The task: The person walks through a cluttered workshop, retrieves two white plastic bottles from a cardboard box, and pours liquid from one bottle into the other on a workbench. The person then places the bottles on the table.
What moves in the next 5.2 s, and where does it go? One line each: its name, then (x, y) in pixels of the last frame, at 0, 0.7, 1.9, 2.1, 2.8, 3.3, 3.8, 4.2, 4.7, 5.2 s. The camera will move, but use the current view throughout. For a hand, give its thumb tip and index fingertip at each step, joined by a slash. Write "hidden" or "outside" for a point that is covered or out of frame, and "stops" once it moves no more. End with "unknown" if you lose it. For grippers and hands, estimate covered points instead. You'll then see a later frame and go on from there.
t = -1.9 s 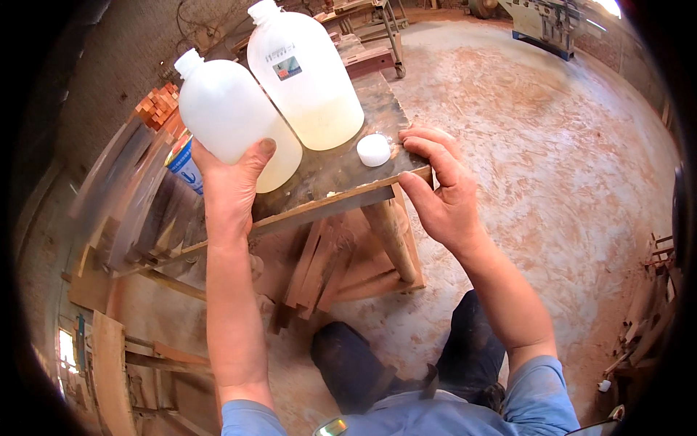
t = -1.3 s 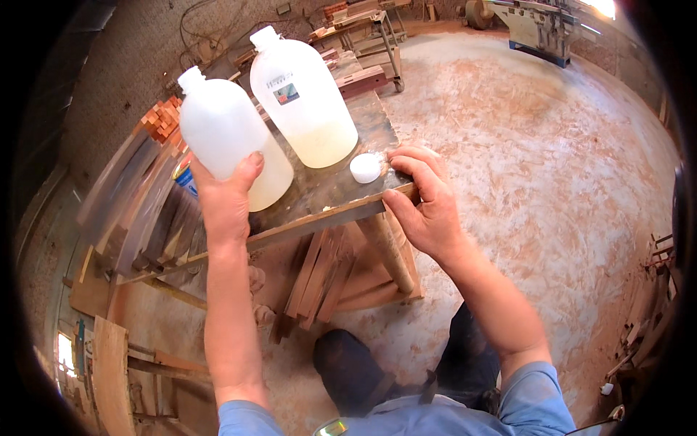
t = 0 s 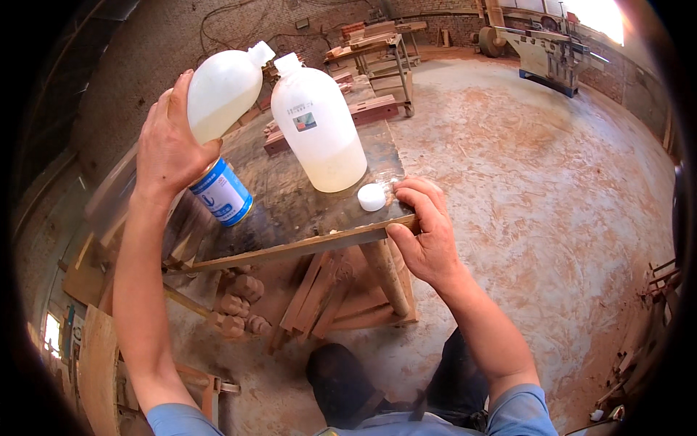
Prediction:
unlabeled white plastic bottle: (221, 95) (221, 88) (220, 83) (220, 82) (220, 82) (219, 81) (222, 87) (225, 106) (242, 148) (252, 164)
left hand: (203, 135)/(189, 70) (200, 126)/(192, 61) (195, 116)/(190, 55) (195, 115)/(191, 55) (188, 118)/(190, 53) (193, 114)/(190, 53) (202, 125)/(191, 62) (230, 141)/(195, 88) (266, 166)/(235, 132) (271, 185)/(249, 154)

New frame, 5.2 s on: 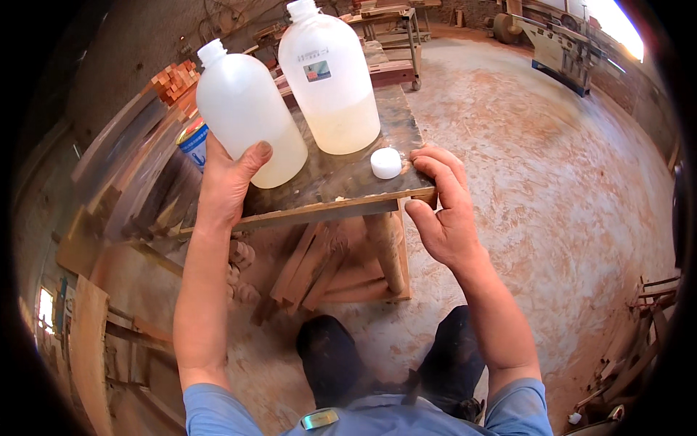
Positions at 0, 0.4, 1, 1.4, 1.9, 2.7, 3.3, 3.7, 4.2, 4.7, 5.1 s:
unlabeled white plastic bottle: (249, 119) (251, 117) (253, 118) (262, 113) (266, 111) stops
white bottle cap: (386, 163) (386, 163) (386, 161) (230, 5) (226, 32) (201, 52) (186, 65) (215, 50) (214, 48) (209, 55) (201, 53)
left hand: (270, 142)/(247, 109) (246, 139)/(235, 113) (266, 142)/(239, 111) (297, 148)/(250, 110) stops
right hand: (403, 202)/(415, 162) (418, 179)/(419, 146) (400, 168)/(394, 144) (261, 8)/(274, 0) (235, 28)/(241, 33) (225, 42)/(206, 53) (169, 76)/(211, 59) (212, 52)/(229, 46) (214, 56)/(237, 47) (217, 52)/(223, 55) (205, 48)/(226, 45)

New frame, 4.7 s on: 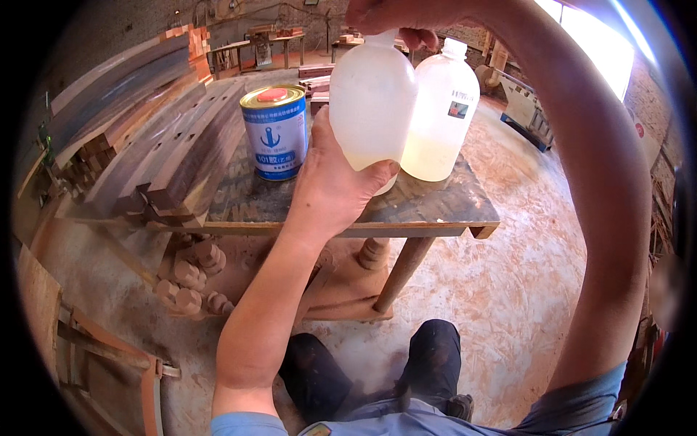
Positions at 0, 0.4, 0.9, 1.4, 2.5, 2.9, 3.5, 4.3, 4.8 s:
right hand: (379, 33)/(353, 36) (377, 22)/(367, 29) (364, 25)/(361, 33) (366, 31)/(369, 41) (349, 26)/(381, 44) (359, 33)/(366, 37) (378, 34)/(387, 47) (359, 22)/(344, 16) (344, 28)/(346, 22)

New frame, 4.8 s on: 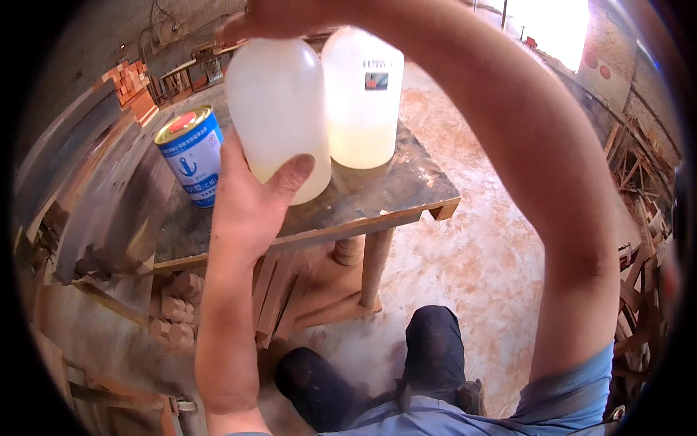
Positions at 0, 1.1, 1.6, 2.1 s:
unlabeled white plastic bottle: (280, 117) (268, 113) (309, 157) (310, 151)
left hand: (314, 155)/(262, 121) (315, 338)/(256, 279) outside unknown
right hand: (233, 32)/(242, 23) (264, 108)/(291, 89) (320, 122)/(327, 102) (305, 108)/(309, 93)

